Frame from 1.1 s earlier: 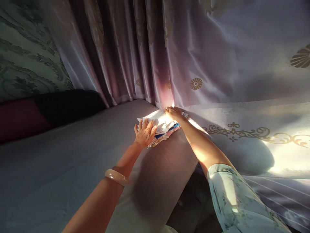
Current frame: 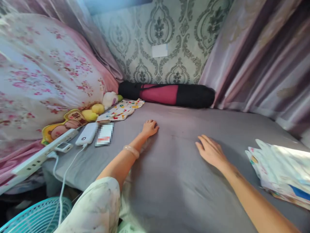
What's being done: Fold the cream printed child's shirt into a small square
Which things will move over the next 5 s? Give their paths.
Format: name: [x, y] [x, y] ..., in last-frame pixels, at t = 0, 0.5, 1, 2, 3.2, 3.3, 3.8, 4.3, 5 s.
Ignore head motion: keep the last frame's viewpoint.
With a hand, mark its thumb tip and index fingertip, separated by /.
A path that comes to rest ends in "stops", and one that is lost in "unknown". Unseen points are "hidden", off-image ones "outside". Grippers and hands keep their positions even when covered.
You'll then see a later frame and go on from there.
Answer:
cream child's shirt with colorful print: [122, 110] [122, 110] [126, 107] [150, 105] [206, 139] [202, 145] [203, 152] [200, 147] [208, 145]
left hand: [158, 127]/[157, 124] [116, 119]/[117, 114] [114, 108]/[114, 108] [150, 89]/[151, 86] [195, 118]/[193, 115] [198, 122]/[196, 121] [211, 131]/[210, 132] [185, 122]/[182, 130] [190, 127]/[187, 128]
right hand: [199, 143]/[198, 138] [182, 143]/[183, 137] [182, 143]/[183, 137] [183, 143]/[183, 137] [250, 129]/[247, 134] [242, 139]/[245, 145] [218, 130]/[209, 129] [223, 128]/[218, 131] [249, 124]/[241, 125]

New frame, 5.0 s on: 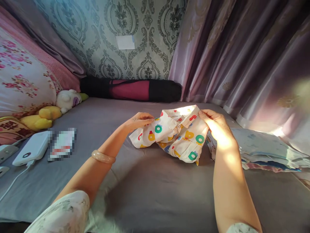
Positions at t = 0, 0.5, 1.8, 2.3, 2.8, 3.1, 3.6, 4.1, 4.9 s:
cream child's shirt with colorful print: [172, 135] [168, 133] [140, 81] [141, 80] [146, 85] [141, 82] hidden [134, 137] [149, 140]
left hand: [157, 121]/[156, 122] [153, 110]/[151, 111] [111, 37]/[113, 45] [114, 40]/[115, 45] [116, 47]/[120, 54] [111, 41]/[117, 41] outside [87, 38]/[90, 45] [134, 106]/[135, 106]
right hand: [199, 112]/[195, 114] [187, 115]/[189, 119] [181, 44]/[178, 48] [185, 45]/[181, 46] [186, 49]/[181, 52] [187, 47]/[183, 44] [219, 17]/[211, 16] [181, 51]/[179, 55] [168, 108]/[165, 109]

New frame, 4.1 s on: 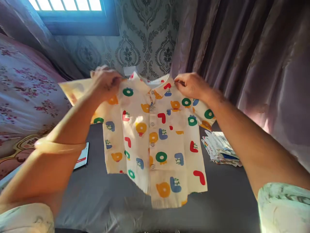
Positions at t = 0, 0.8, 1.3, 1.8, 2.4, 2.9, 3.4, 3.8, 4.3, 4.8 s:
cream child's shirt with colorful print: [153, 137] [154, 149] [154, 144] [154, 147] [154, 147] [152, 147] [152, 146] [153, 141] stops
left hand: [119, 80]/[118, 82] [140, 119]/[140, 120] [140, 119]/[142, 119] [144, 118]/[145, 121] [146, 120]/[146, 120] unknown
right hand: [176, 83]/[174, 85] [168, 119]/[166, 120] [167, 118]/[164, 119] [163, 118]/[163, 121] [161, 119]/[162, 120] [175, 124]/[179, 126] [180, 124]/[181, 123] [182, 123]/[182, 123] [160, 126]/[162, 123] [166, 125]/[167, 122]

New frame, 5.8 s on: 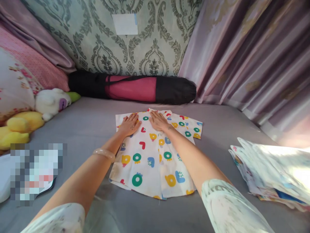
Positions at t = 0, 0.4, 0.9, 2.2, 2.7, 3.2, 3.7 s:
left hand: [139, 122]/[138, 116] [135, 119]/[134, 115] [119, 150]/[116, 152] [149, 140]/[146, 132] [143, 146]/[142, 136] [126, 165]/[127, 150] [153, 164]/[162, 151]
right hand: [148, 118]/[149, 112] [167, 123]/[166, 115] [199, 159]/[200, 162] [170, 139]/[172, 131] [171, 150]/[172, 138] [184, 191]/[179, 174] [156, 201]/[153, 180]

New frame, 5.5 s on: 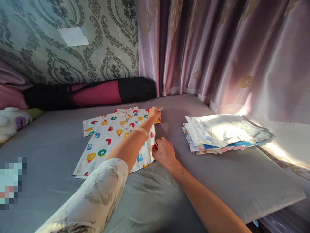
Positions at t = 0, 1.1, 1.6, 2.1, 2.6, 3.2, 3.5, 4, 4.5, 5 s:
left hand: [161, 113]/[161, 113] [130, 117]/[127, 111] [134, 136]/[136, 134] [137, 151]/[138, 141] [133, 145]/[128, 133] [119, 136]/[118, 131] [118, 139]/[117, 133] [116, 137]/[116, 132] [114, 136]/[114, 131] [112, 136]/[113, 131]
right hand: [156, 146]/[155, 147] [138, 157]/[134, 156] [146, 150]/[145, 145] [139, 132]/[138, 125] [130, 124]/[134, 118] [129, 115]/[133, 110] [130, 114]/[134, 110] [121, 117]/[123, 111] [117, 117]/[121, 111] [122, 111]/[126, 107]

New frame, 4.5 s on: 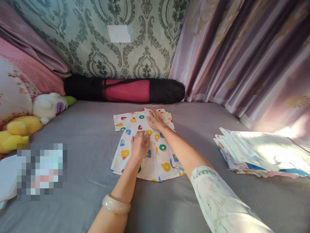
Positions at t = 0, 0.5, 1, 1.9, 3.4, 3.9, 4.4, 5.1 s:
cream child's shirt with colorful print: [147, 141] [147, 141] [147, 141] [147, 141] [147, 141] [148, 140] [149, 140] [152, 145]
left hand: [148, 137]/[146, 132] [146, 137]/[145, 132] [144, 136]/[143, 131] [142, 134]/[140, 131] [121, 137]/[121, 137] [122, 138]/[121, 143] unknown
right hand: [147, 117]/[150, 112] [154, 112]/[155, 109] [159, 114]/[161, 111] [163, 119]/[166, 115] [138, 116]/[141, 112] [113, 124]/[117, 124] [118, 124]/[117, 124] [146, 118]/[146, 109]

